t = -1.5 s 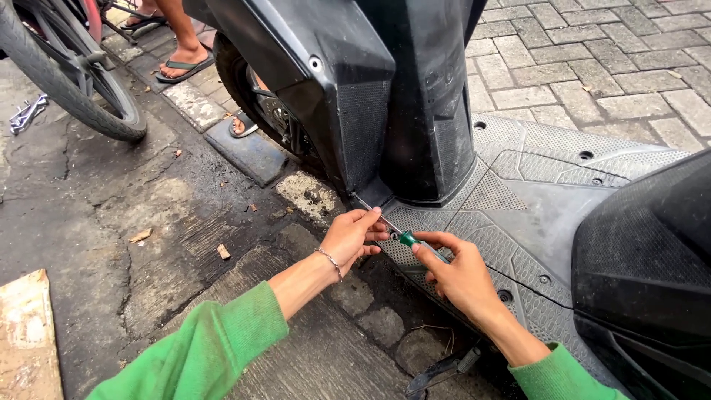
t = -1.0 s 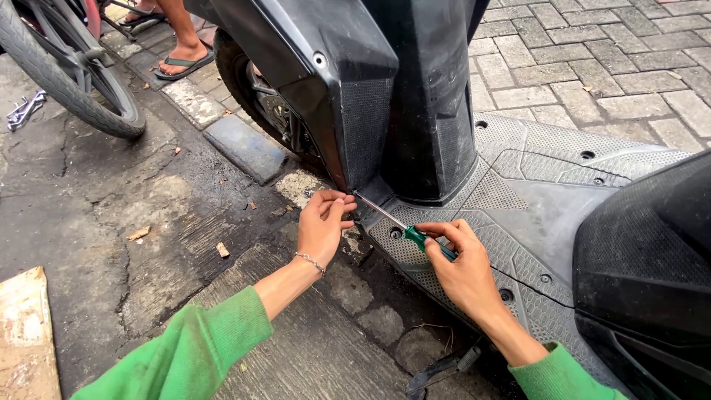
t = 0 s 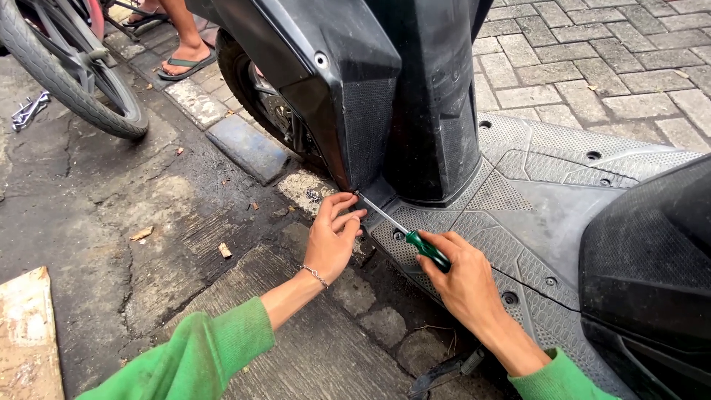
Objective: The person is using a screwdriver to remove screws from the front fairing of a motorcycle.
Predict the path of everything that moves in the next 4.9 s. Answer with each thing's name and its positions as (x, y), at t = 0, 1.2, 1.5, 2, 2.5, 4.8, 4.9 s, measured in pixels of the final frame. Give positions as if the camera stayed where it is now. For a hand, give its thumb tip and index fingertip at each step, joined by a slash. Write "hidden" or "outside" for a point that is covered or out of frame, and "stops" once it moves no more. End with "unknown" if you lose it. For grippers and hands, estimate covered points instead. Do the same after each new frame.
green-handled screwdriver: (410, 236) (410, 235) (410, 234) (413, 235) (418, 234) (435, 203) (434, 209)
right hand: (421, 262)/(417, 238) (421, 262)/(420, 232) (415, 253)/(415, 233) (422, 245)/(418, 231) (428, 244)/(425, 232) (448, 233)/(436, 213) (447, 230)/(437, 212)

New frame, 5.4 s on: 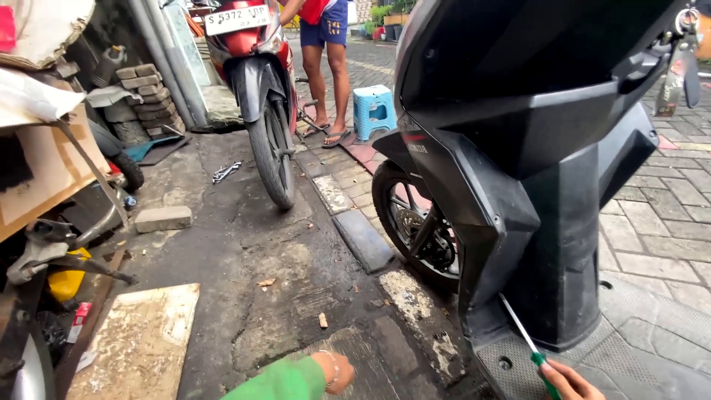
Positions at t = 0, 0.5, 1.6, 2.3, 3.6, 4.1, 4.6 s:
green-handled screwdriver: (537, 357) (539, 335) (546, 343) (541, 342) (540, 357) (660, 330) (651, 141)
left hand: (337, 379)/(335, 380) (491, 346)/(502, 338) (513, 347)/(521, 342) (507, 355)/(519, 352) (399, 323)/(379, 319) (338, 306)/(351, 296) (363, 320)/(368, 317)
right hand: (546, 371)/(543, 360) (535, 351)/(535, 351) (542, 352)/(542, 351) (536, 352)/(538, 348) (539, 360)/(535, 370) (639, 370)/(656, 307) (659, 185)/(676, 142)

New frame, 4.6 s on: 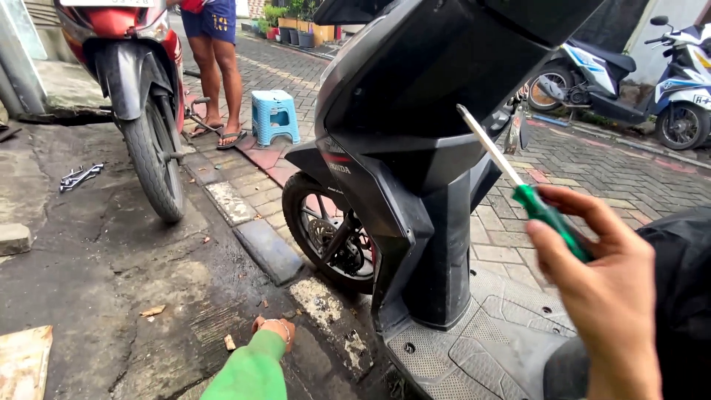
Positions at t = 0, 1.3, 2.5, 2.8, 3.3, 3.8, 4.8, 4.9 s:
green-handled screwdriver: (523, 193) (566, 223) (379, 169) (381, 171) (374, 169) (377, 168) (369, 162) (370, 162)
left hand: (282, 340)/(285, 335) (386, 374)/(373, 369) (338, 131)/(342, 120) (352, 140)/(354, 126) (350, 141)/(353, 129) (348, 139)/(353, 128) (362, 135)/(372, 120) (360, 134)/(372, 117)
right hand: (529, 224)/(536, 194) (583, 246)/(588, 218) (385, 188)/(388, 166) (390, 191)/(391, 166) (381, 188)/(385, 163) (385, 186)/(385, 165) (385, 172)/(361, 174) (384, 170)/(362, 173)

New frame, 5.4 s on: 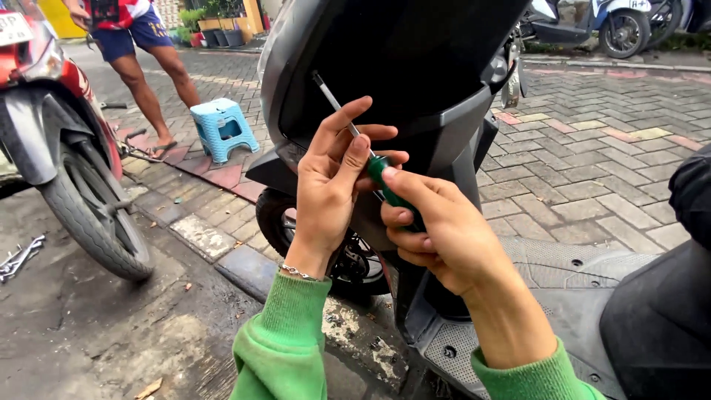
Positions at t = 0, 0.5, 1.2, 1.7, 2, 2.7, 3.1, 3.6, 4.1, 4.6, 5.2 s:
left hand: (364, 139)/(369, 103) (349, 158)/(352, 108) (370, 136)/(373, 138) (362, 125)/(381, 123) (364, 124)/(375, 134) (360, 129)/(373, 137) (361, 127)/(382, 120) (364, 127)/(382, 127) (361, 124)/(373, 146) (355, 128)/(381, 125) (344, 122)/(358, 109)
right hand: (388, 170)/(390, 192) (389, 172)/(380, 193) (379, 189)/(390, 178) (402, 188)/(389, 183) (383, 207)/(392, 162) (385, 211)/(397, 181) (409, 192)/(408, 209) (422, 190)/(409, 189) (393, 217)/(404, 179) (392, 214)/(394, 204) (401, 201)/(375, 207)

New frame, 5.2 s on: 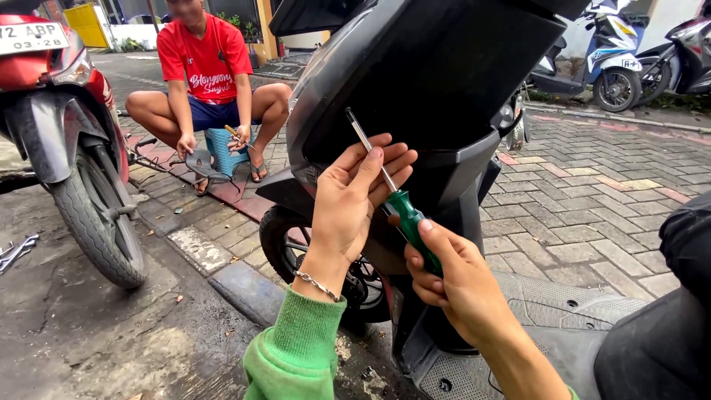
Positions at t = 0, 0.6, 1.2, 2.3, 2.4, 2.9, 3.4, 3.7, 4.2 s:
left hand: (375, 149)/(387, 138) (348, 142)/(334, 118) (351, 150)/(334, 119) (352, 150)/(339, 119) stops
right hand: (421, 224)/(395, 228) (419, 230)/(423, 189) (406, 237)/(408, 209) (408, 239)/(408, 216) (408, 240)/(408, 217) (408, 240)/(407, 218) (409, 239)/(408, 217) (410, 238)/(405, 221) (414, 236)/(411, 203)

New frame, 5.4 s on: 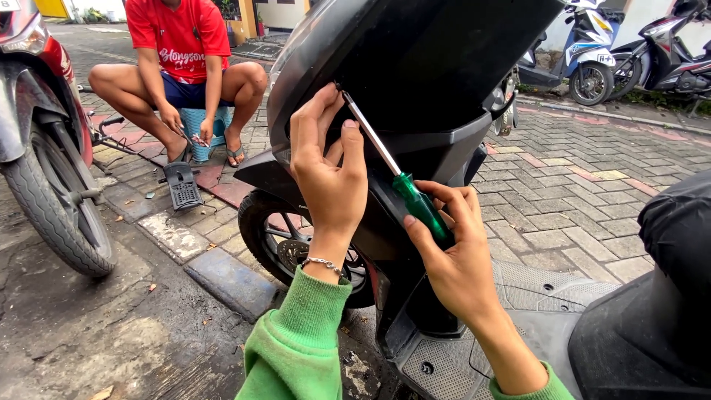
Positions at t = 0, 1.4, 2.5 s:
right hand: (408, 217)/(417, 182) (405, 218)/(412, 180) (416, 204)/(417, 174)

